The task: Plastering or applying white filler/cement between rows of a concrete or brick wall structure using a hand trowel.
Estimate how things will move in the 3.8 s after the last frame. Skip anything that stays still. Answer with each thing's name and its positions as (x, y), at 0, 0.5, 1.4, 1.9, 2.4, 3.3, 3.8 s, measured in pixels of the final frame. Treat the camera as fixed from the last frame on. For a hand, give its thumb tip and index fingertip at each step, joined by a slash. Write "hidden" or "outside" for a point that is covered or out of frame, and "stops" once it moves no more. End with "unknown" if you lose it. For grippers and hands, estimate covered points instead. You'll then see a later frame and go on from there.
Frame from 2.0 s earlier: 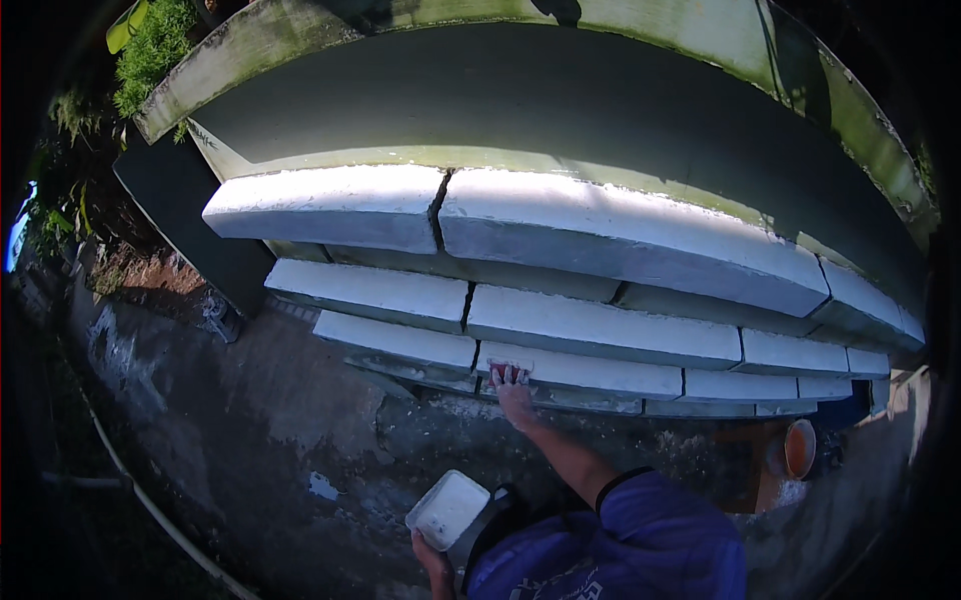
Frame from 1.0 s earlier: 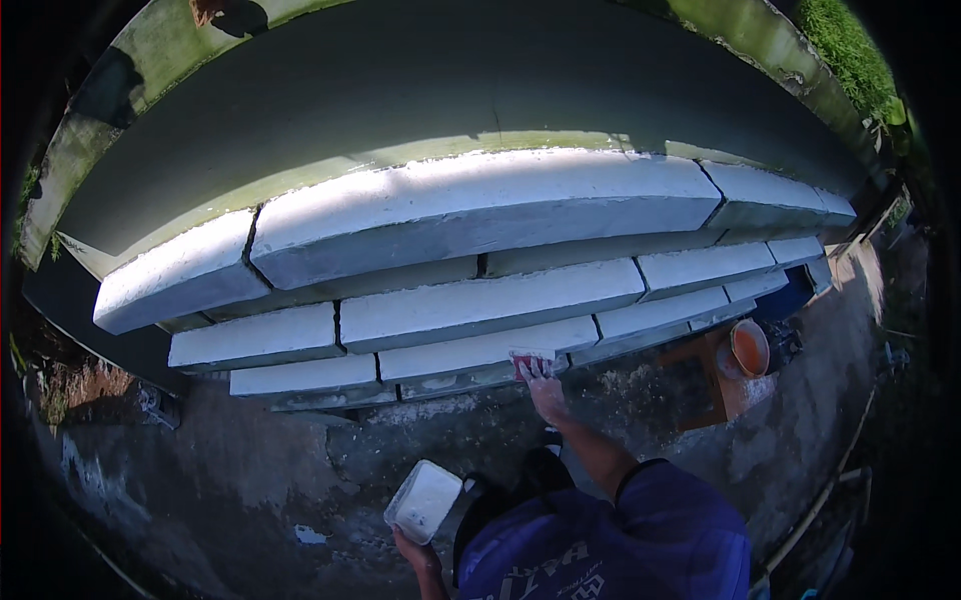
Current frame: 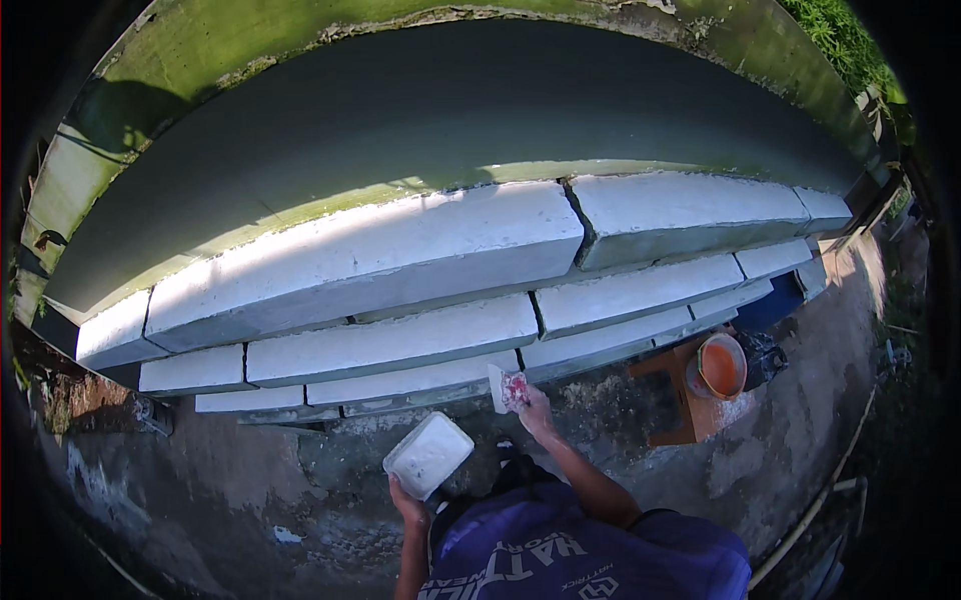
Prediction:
white plastic tray of filler: (429, 454) (493, 437) (489, 508) (500, 502) (507, 509) (499, 492) (520, 466)
red plastic putty scraper: (508, 388) (511, 402) (478, 483) (480, 481) (486, 489) (485, 469) (507, 440)
left hand: (390, 475)/(402, 459) (449, 450)/(454, 440) (452, 525)/(459, 507) (473, 533)/(475, 511) (480, 541)/(480, 520) (472, 520)/(474, 499) (487, 491)/(492, 472)
right hand: (516, 399)/(517, 386) (530, 403)/(518, 379) (532, 372)/(543, 343) (628, 376)/(648, 377) (554, 405)/(544, 386) (584, 358)/(582, 337) (641, 385)/(649, 380)

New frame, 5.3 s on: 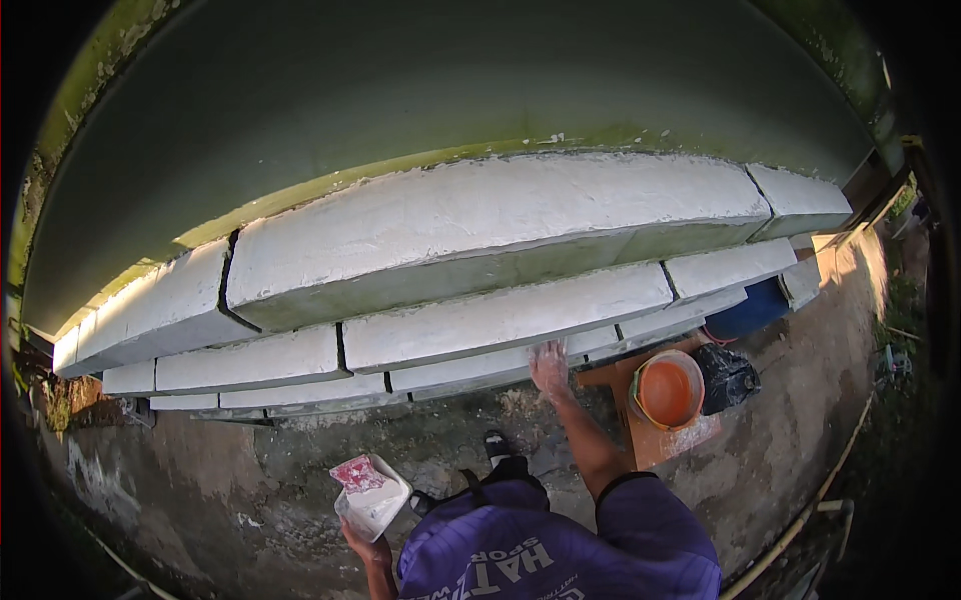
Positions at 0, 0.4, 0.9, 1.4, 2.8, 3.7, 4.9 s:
white plastic tray of filler: hidden (370, 492) (392, 478) (400, 472) (387, 496) (391, 488) (396, 475)
red plastic putty scraper: hidden (355, 468) (382, 452) (391, 444) (370, 472) (373, 466) (377, 454)
right hand: (525, 363)/(536, 344) (586, 395)/(600, 409) (564, 334)/(577, 321) (564, 403)/(568, 411) (411, 395)/(402, 382) (408, 394)/(395, 374) (364, 434)/(355, 431)

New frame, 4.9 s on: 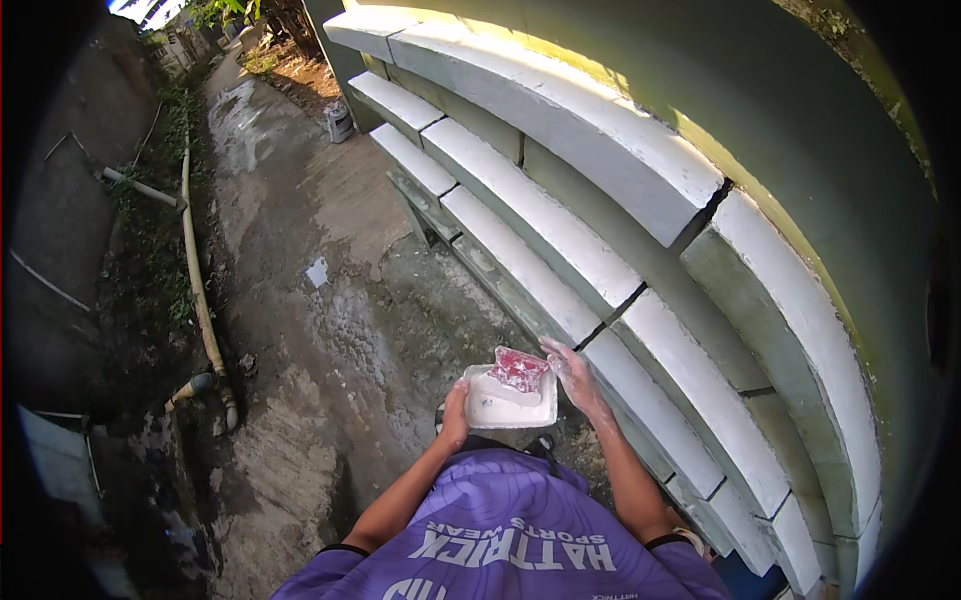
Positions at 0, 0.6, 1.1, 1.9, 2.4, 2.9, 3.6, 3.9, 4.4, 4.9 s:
white plastic tray of filler: (509, 397) (530, 401) (536, 400) (544, 404) (520, 396) (485, 398) (492, 397) (495, 398) (514, 397) (516, 399)
red plastic putty scraper: (518, 371) (537, 374) (541, 373) (546, 399) (523, 383) (485, 386) (492, 384) (495, 386) (522, 380) (521, 394)
left hand: (459, 388)/(465, 382) (489, 376)/(494, 373) (496, 373)/(495, 367) (511, 373)/(519, 374) (475, 377)/(488, 378) (439, 385)/(448, 382) (445, 383)/(457, 382) (449, 383)/(460, 383) (479, 374)/(479, 369) (483, 374)/(486, 370)
right hand: (551, 357)/(543, 345) (547, 377)/(546, 355) (556, 373)/(548, 358) (560, 403)/(550, 382) (580, 364)/(584, 346) (553, 392)/(559, 369) (598, 374)/(614, 354) (562, 410)/(563, 406) (535, 386)/(529, 360) (532, 394)/(528, 374)

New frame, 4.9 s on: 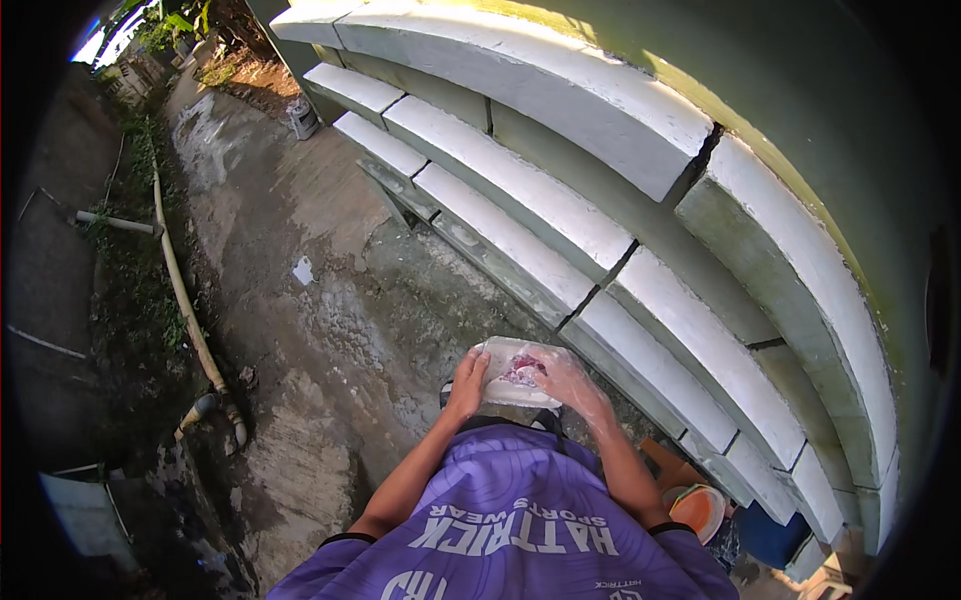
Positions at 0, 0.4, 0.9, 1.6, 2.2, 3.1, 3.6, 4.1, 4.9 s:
white plastic tray of filler: (518, 375) (524, 375) (517, 376) (484, 374) (481, 383) (477, 385) (467, 388) stops
red plastic putty scraper: (522, 371) (529, 363) (539, 344) (611, 355) (609, 321) (611, 313) (612, 318) (603, 319) (588, 320)
left hand: (481, 355)/(483, 349) (486, 356)/(490, 354) (475, 361)/(483, 358) (440, 366)/(449, 364) (436, 376)/(450, 376) (430, 382)/(443, 380) (424, 385)/(438, 383) stops
right hand: (533, 369)/(527, 349) (533, 361)/(525, 349) (547, 331)/(544, 324) (620, 361)/(619, 355) (590, 338)/(593, 313) (598, 316)/(599, 315) (601, 321)/(601, 319) (594, 301)/(595, 301) (597, 307)/(601, 305)

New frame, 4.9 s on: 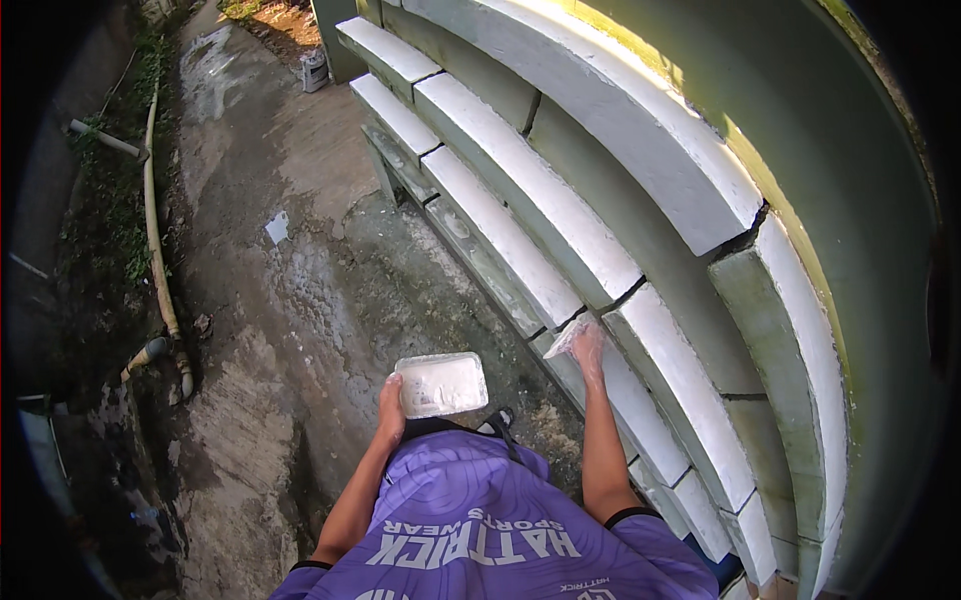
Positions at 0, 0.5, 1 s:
right hand: (579, 327)/(583, 325) (558, 333)/(559, 335) (560, 331)/(569, 323)

